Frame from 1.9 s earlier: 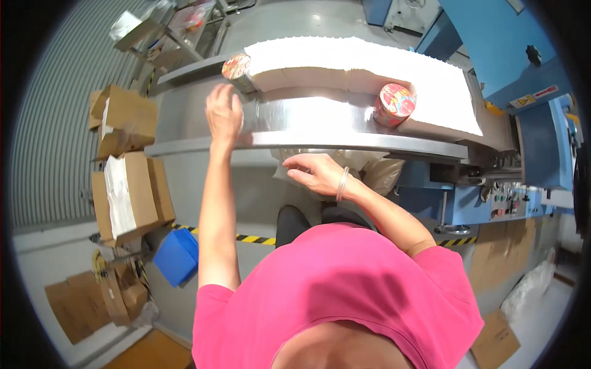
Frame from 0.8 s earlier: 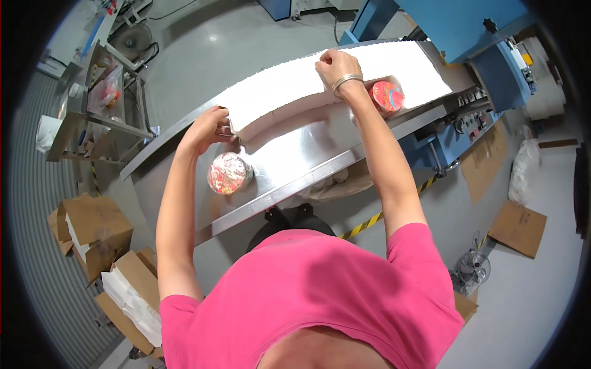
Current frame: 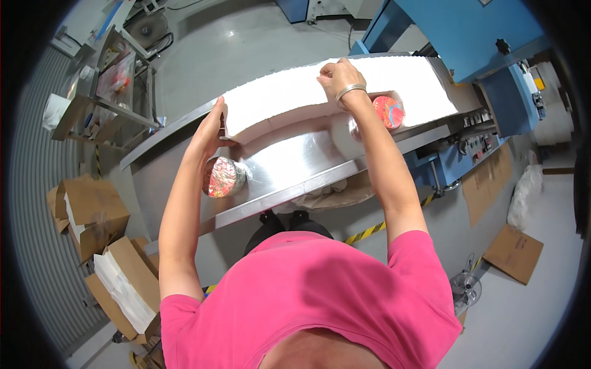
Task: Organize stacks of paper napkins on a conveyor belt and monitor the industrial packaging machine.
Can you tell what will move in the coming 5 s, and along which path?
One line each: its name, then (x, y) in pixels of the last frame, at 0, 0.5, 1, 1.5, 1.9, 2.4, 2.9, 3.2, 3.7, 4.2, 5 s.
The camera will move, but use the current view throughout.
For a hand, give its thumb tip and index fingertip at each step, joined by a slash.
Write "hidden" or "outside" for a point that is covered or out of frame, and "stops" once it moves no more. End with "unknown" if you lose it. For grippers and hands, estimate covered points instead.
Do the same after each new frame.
long stack of white napkins: (277, 100) (264, 101) (178, 147) (165, 156) (101, 166) (109, 128) (120, 35) (109, 33) (96, 53) (91, 62) (93, 46)
small clear jar: hidden hidden hidden hidden (85, 74) (85, 74) (85, 74) (85, 74) (85, 74) (80, 78) (86, 56)
left hand: (222, 98)/(233, 109) (235, 96)/(232, 110) (152, 144)/(162, 141) (149, 158)/(157, 151) (100, 193)/(94, 181) (101, 155)/(101, 138) (108, 52)/(110, 45) (102, 39)/(100, 41) (88, 58)/(93, 69) (83, 72)/(78, 82) (93, 42)/(87, 50)
right hand: (321, 77)/(323, 73) (297, 77)/(310, 80) (191, 132)/(215, 126) (166, 149)/(181, 141) (115, 188)/(118, 167) (110, 156)/(119, 136) (121, 46)/(129, 34) (115, 30)/(125, 18) (95, 46)/(98, 46) (90, 52)/(96, 55) (95, 40)/(99, 44)

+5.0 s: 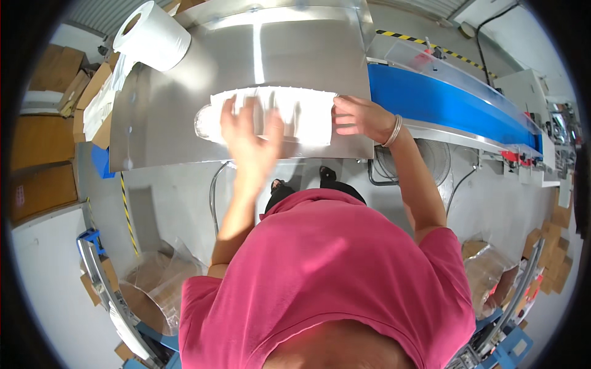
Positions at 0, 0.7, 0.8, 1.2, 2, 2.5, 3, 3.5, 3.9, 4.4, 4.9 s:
long stack of white napkins: (274, 114) (272, 116) (272, 115) (271, 117) (273, 114) (266, 113) (263, 112) (258, 113) (255, 114) stops
small white napkin bundle: hidden hidden hidden (398, 110) (445, 93) (518, 122) (518, 122) (518, 122) (518, 122) hidden hidden
small white napkin bundle: hidden hidden hidden hidden hidden (399, 90) (519, 122) stops
small white napkin bundle: hidden hidden hidden hidden hidden hidden (348, 109) (441, 93) (504, 120) stops
small white napkin bundle: hidden hidden hidden hidden hidden hidden hidden hidden (355, 102) (458, 96) (458, 96)
small white napkin bundle: hidden hidden hidden hidden hidden hidden hidden hidden hidden (326, 88) (412, 93)
left hand: (281, 116)/(252, 98) (323, 131)/(319, 109) (326, 132)/(323, 108) (336, 129)/(330, 112) (311, 127)/(311, 107) (301, 126)/(295, 103) (324, 131)/(325, 115) (294, 124)/(294, 106) (300, 120)/(282, 99) (291, 122)/(294, 105) (284, 124)/(275, 99)
right hand: (334, 99)/(328, 104) (337, 110)/(326, 94) (336, 101)/(328, 95) (345, 103)/(337, 99) (420, 88)/(440, 78) (396, 100)/(395, 88) (319, 104)/(326, 96) (403, 91)/(420, 75) (349, 102)/(345, 90) (321, 85)/(336, 82) (424, 103)/(433, 93)

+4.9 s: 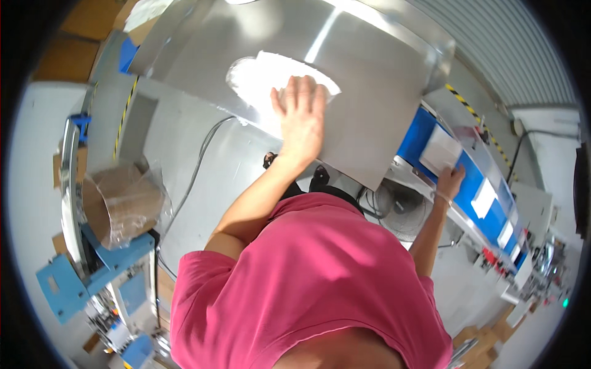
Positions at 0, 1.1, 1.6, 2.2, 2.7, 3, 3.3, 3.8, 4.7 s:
long stack of white napkins: (288, 88) (263, 102) (265, 106) (266, 105) (275, 108) (264, 111) (262, 110) (255, 111) (259, 96)
small white napkin bundle: (440, 152) (461, 244) (461, 244) (461, 244) hidden hidden hidden hidden hidden
small white napkin bundle: hidden (438, 165) (412, 288) (412, 288) (412, 288) (412, 288) hidden hidden hidden
loose bundle of white napkins: hidden hidden hidden hidden (316, 99) (325, 98) (331, 97) (318, 95) (332, 73)
left hand: (313, 114)/(319, 88) (314, 96)/(307, 69) (367, 121)/(362, 105) (368, 140)/(368, 128) (303, 67)/(322, 65) (298, 66)/(316, 65) (304, 69)/(313, 63) (280, 64)/(295, 53) (288, 79)/(296, 61)
right hand: (444, 166)/(458, 163) (445, 155)/(455, 149) (334, 59)/(339, 66) (334, 68)/(332, 67) (331, 68)/(327, 65) (348, 72)/(341, 72) (355, 78)/(350, 78) (324, 71)/(326, 77) (352, 55)/(349, 51)

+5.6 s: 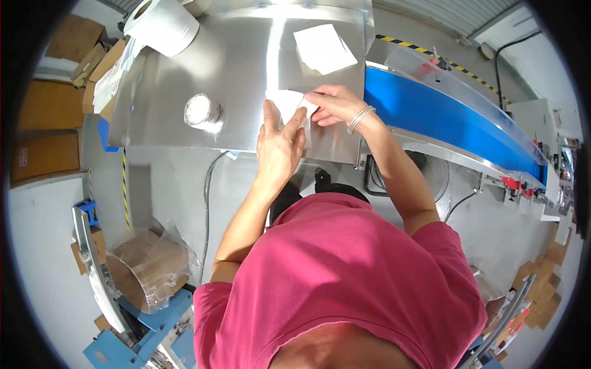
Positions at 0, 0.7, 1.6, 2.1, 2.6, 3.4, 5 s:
long stack of white napkins: (288, 113) (303, 112) (311, 107) (415, 105) (472, 121) hidden hidden
loose bundle of white napkins: (324, 49) (324, 49) (324, 49) (324, 49) (312, 48) (186, 40) hidden
small white napkin bundle: (308, 108) (443, 112) (443, 112) (443, 112) hidden hidden hidden
small white napkin bundle: hidden hidden (464, 119) (500, 144) hidden hidden hidden
left hand: (301, 133)/(300, 110) (298, 132)/(299, 110) (286, 118)/(279, 97) (352, 142)/(376, 126) (342, 144)/(346, 129) (165, 179)/(147, 166) (129, 168)/(134, 169)
right hand: (307, 94)/(309, 98) (391, 106)/(391, 99) (448, 116)/(455, 114) (418, 107)/(415, 101) (346, 66)/(354, 52) (202, 60)/(217, 40) (94, 147)/(95, 146)

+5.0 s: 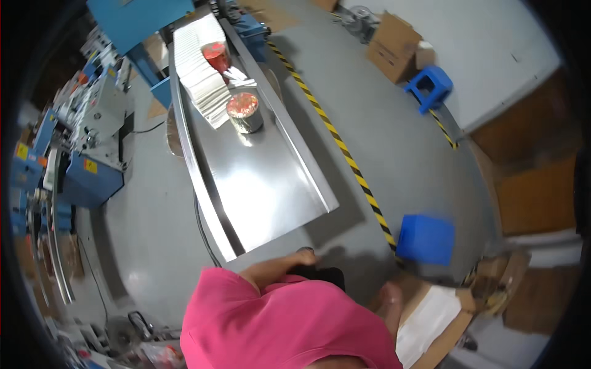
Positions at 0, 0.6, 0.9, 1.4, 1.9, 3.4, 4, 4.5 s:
white paper strips: (238, 78) (238, 78) (238, 78) (226, 86) (268, 63) hidden hidden hidden
thick uneven stack of white napkins: (211, 101) (211, 101) (211, 101) (206, 99) (199, 104) (192, 88) stops
left hand: (314, 261)/(312, 258) (365, 130)/(359, 126) (204, 117)/(214, 129) (198, 105)/(209, 130) (178, 112)/(186, 136) (182, 80)/(170, 106) (181, 83)/(171, 110) (182, 81)/(171, 112)
right hand: (385, 283)/(384, 284) (387, 136)/(385, 133) (288, 88)/(279, 79) (224, 100)/(218, 100) (262, 62)/(260, 65) (181, 74)/(179, 76) (179, 76)/(177, 81) (183, 79)/(179, 82)

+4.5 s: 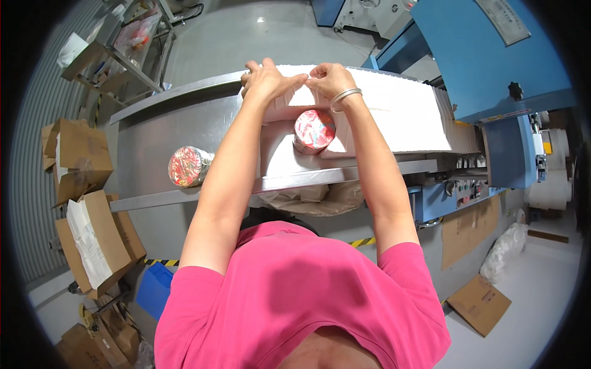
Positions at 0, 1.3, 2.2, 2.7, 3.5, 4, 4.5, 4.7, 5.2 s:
thick uneven stack of white napkins: (282, 92) (222, 92) (151, 120) (151, 199) (289, 206) hidden hidden hidden hidden
left hand: (303, 80)/(265, 67) (202, 84)/(207, 71) (144, 120)/(155, 97) (132, 192)/(135, 166) (270, 190)/(276, 188) (275, 176)/(270, 177) (266, 105)/(264, 105) (282, 88)/(283, 92) (297, 73)/(283, 85)
right hand: (305, 82)/(314, 77) (320, 86)/(313, 81) (321, 83)/(316, 80) (301, 72)/(320, 77) (320, 78)/(331, 71) (314, 78)/(323, 74) (303, 87)/(309, 86) (313, 80)/(319, 77) (313, 80)/(323, 79)

